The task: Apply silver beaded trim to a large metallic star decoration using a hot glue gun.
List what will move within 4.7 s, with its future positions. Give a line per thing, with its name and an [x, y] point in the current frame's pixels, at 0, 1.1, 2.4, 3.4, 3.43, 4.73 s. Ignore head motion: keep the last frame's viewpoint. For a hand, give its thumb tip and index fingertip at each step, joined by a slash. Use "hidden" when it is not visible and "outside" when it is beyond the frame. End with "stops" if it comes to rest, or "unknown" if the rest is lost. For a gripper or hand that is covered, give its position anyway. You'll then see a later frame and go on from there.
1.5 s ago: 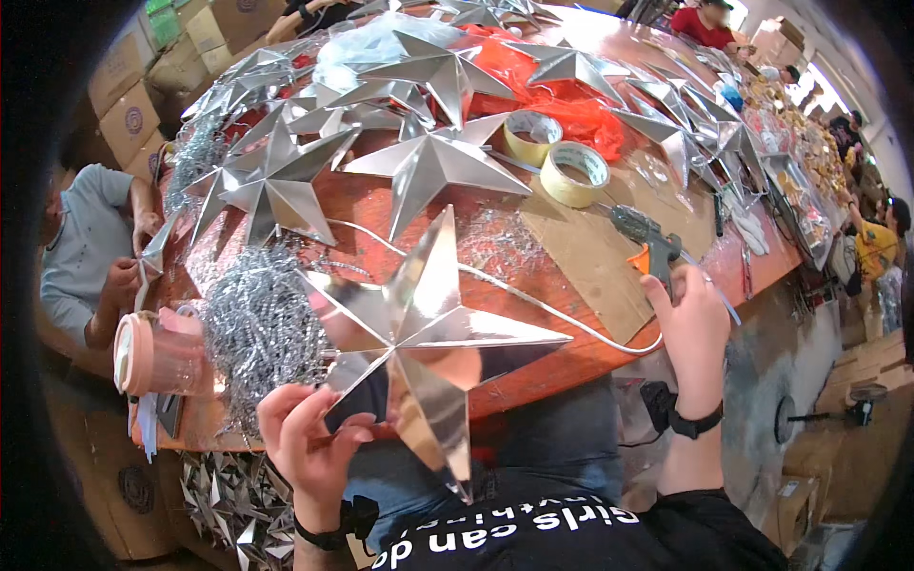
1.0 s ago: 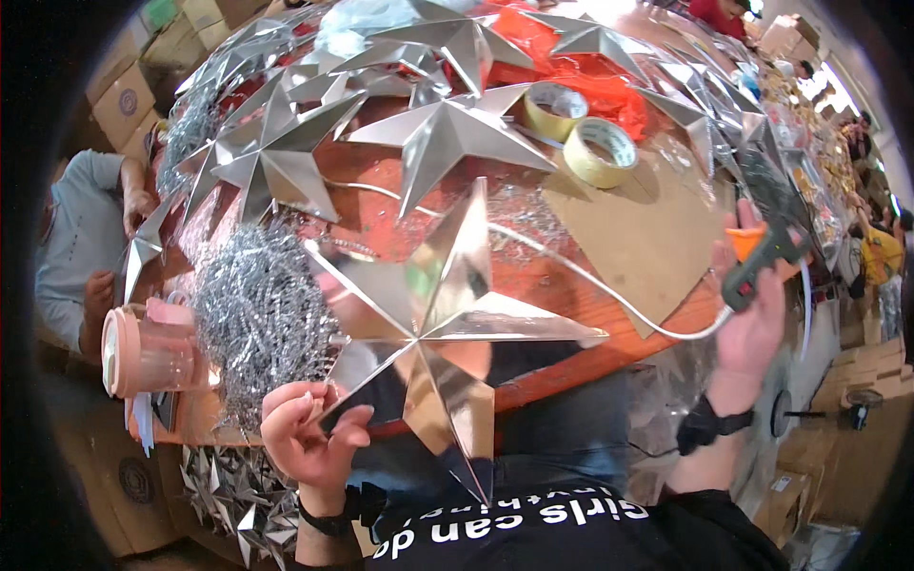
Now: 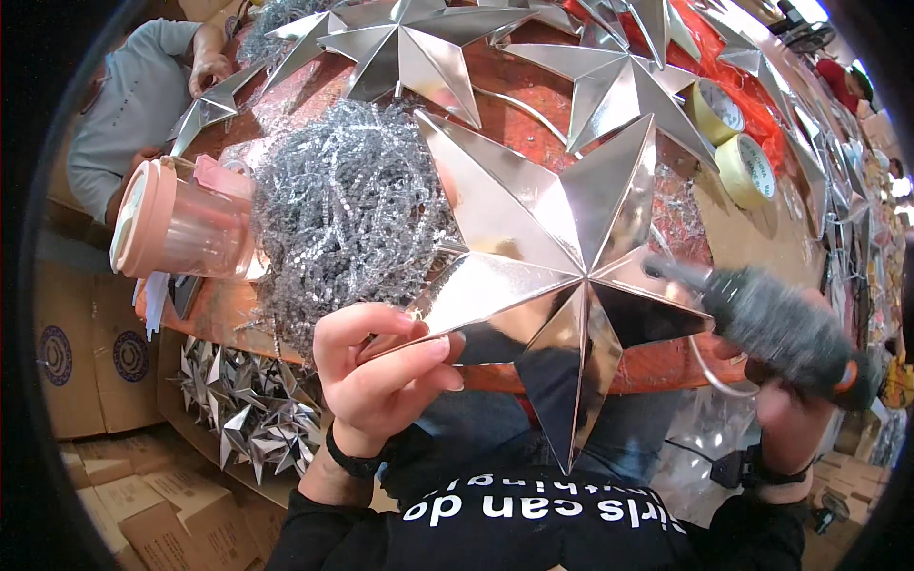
large shiny silver star: [586, 277] [585, 277] [616, 296] [620, 312] [621, 313] [596, 305]
dark green hot glue gun: [778, 328] [705, 423] [778, 397] [716, 472] [715, 474] [788, 285]
left hand: [467, 367]/[442, 347] [443, 351]/[407, 330] [518, 523]/[521, 507] [433, 414]/[370, 362] [433, 412]/[369, 361] [420, 335]/[417, 300]
right hand: [753, 420]/[757, 328] [689, 499]/[723, 393] [722, 463]/[771, 371] [659, 541]/[736, 437] [661, 544]/[735, 440] [805, 287]/[780, 290]

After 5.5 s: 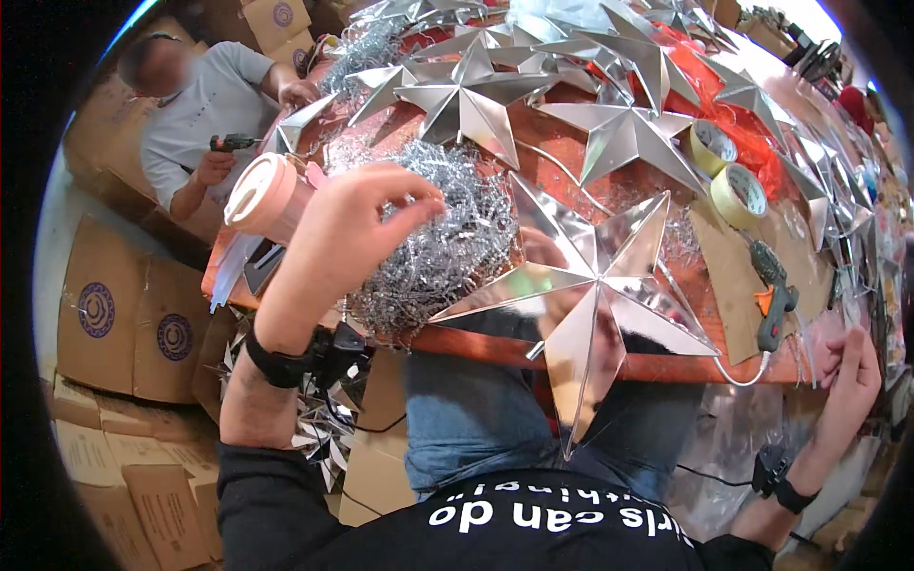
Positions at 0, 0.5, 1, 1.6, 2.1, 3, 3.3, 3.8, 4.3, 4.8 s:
silver beaded trim strand: hidden [294, 82] hidden outside [703, 248] [670, 313] [665, 320] [657, 317] [664, 322] [660, 327]
left hand: [432, 209]/[430, 195] outside unknown
right hand: [855, 329]/[834, 350] [869, 295]/[844, 331] unknown

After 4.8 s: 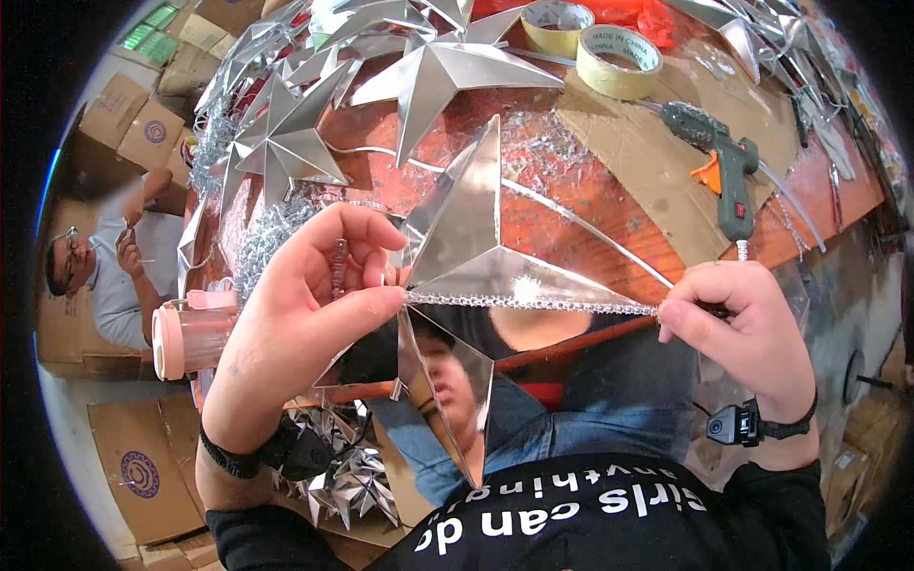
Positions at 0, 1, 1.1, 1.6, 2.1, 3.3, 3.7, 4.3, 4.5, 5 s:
large shiny silver star: [414, 297] [409, 294] [410, 291] [414, 290] [437, 276] [394, 316] [411, 295] [425, 285] stops
silver beaded trim strand: [531, 304] [530, 290] [533, 285] [536, 283] [524, 235] [468, 347] [502, 250] [465, 196] stops
silver beaded trim strand: [338, 267] hidden hidden hidden hidden [394, 393] [467, 364] [503, 440] [480, 424] [461, 415]
left hand: [398, 298]/[396, 243] [363, 369]/[346, 309] [371, 373]/[349, 313] [374, 371]/[347, 312] [373, 407]/[367, 336] [330, 361]/[311, 279] [366, 365]/[388, 359] [338, 388]/[348, 339] [332, 382]/[338, 320] [318, 401]/[318, 363]
right hand: [670, 313]/[675, 333] [665, 301]/[681, 265] [659, 301]/[667, 276] [662, 292]/[662, 284] [837, 264]/[799, 303] [523, 458]/[528, 433] [589, 351]/[597, 336] [632, 474]/[655, 461] [616, 468]/[638, 460] [626, 405]/[640, 414]

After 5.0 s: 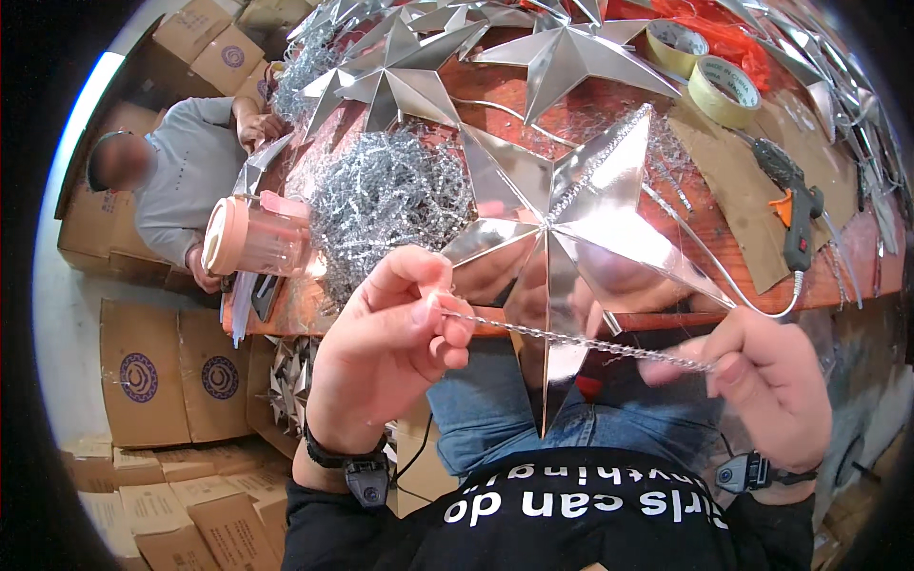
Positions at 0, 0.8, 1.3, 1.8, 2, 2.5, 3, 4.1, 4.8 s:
large shiny silver star: [546, 223] [546, 223] [543, 235] [540, 238] [537, 238] [539, 239] [542, 237] [558, 226] [574, 236]
dark green hot glue gun: [793, 190] [793, 190] [793, 190] [793, 190] [793, 190] [793, 190] [793, 190] hidden [697, 304]
silver beaded trim strand: [598, 161] [598, 161] [594, 156] [595, 152] [590, 152] [588, 159] [592, 163] [580, 153] [594, 163]
silver beaded trim strand: [583, 343] [661, 287] [655, 283] [650, 280] [649, 277] [646, 273] [644, 266] [642, 242] [622, 237]
left hand: [424, 306]/[439, 266] [540, 234]/[539, 185] [535, 227]/[514, 175] [536, 224]/[514, 170] [534, 222]/[511, 170] [527, 223]/[509, 167] [463, 283]/[427, 217] [552, 327]/[542, 235] [382, 285]/[360, 287]
right hand: [719, 363]/[716, 385] [749, 351]/[759, 352] [744, 335]/[756, 344] [737, 325]/[749, 335] [741, 315]/[748, 329] [740, 310]/[746, 323] [837, 241]/[826, 261] unknown

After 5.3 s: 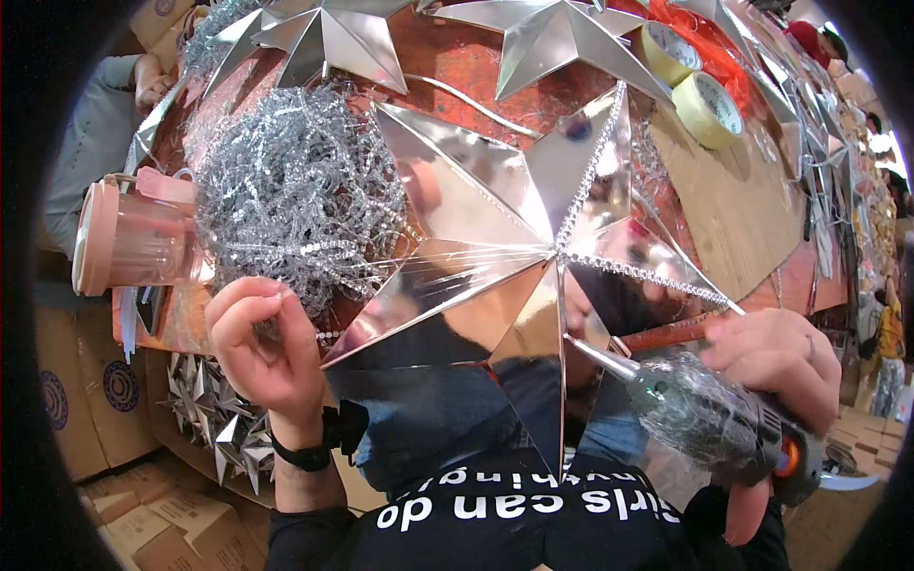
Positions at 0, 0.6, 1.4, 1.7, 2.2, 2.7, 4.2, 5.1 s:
large shiny silver star: [557, 253] [548, 228] [545, 218] [567, 237] [549, 233] [550, 235] [555, 242] [555, 242]
dark green hot glue gun: [711, 414] [697, 477] [763, 427] [763, 414] [695, 367] [689, 447] [774, 229] [788, 279]
silver beaded trim strand: [590, 168] [583, 151] [575, 142] [514, 148] [462, 165] [461, 162] [448, 151] [448, 151]
silver beaded trim strand: [646, 276] [642, 260] [648, 249] [633, 190] [590, 162] [587, 160] [594, 148] [594, 148]
left hand: [285, 293]/[268, 297] [283, 285]/[270, 290] [350, 348]/[352, 341] [495, 449]/[508, 446] [476, 474]/[459, 476] [337, 374]/[288, 390] [273, 406]/[266, 390] [241, 379]/[267, 390]
right hand: [692, 546]/[740, 375] [690, 534]/[724, 429] [716, 495]/[750, 399] [707, 520]/[763, 388] [646, 501]/[720, 336] [654, 546]/[719, 400] [796, 235]/[769, 227] [827, 288]/[804, 292]

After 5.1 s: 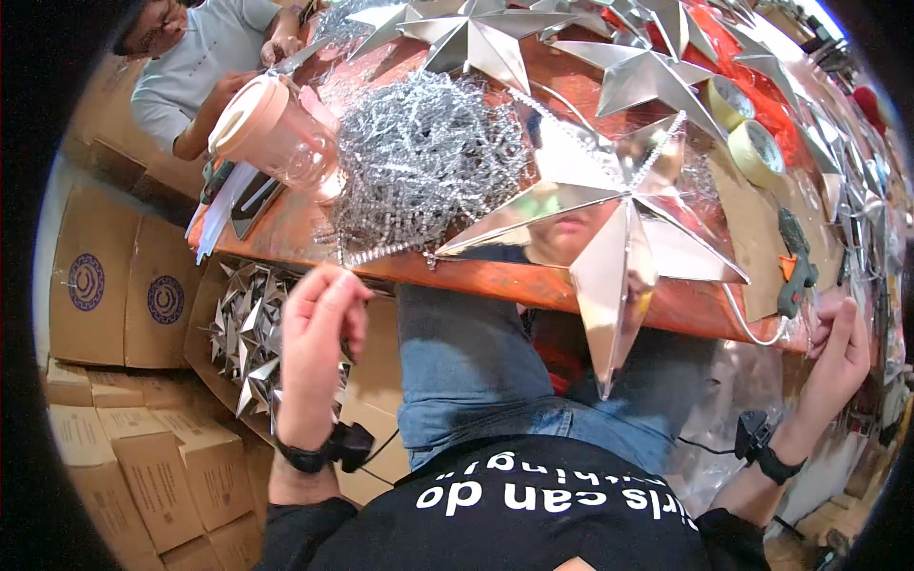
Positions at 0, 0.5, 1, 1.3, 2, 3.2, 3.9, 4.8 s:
large shiny silver star: [628, 194] [628, 194] [628, 194] [628, 194] [628, 194] [614, 197] [609, 200] [604, 199]
silver beaded trim strand: [374, 256] outside hidden hidden [712, 262] [698, 257] [704, 260] [695, 260]
right hand: [845, 304]/[826, 311] [856, 185]/[807, 80] unknown

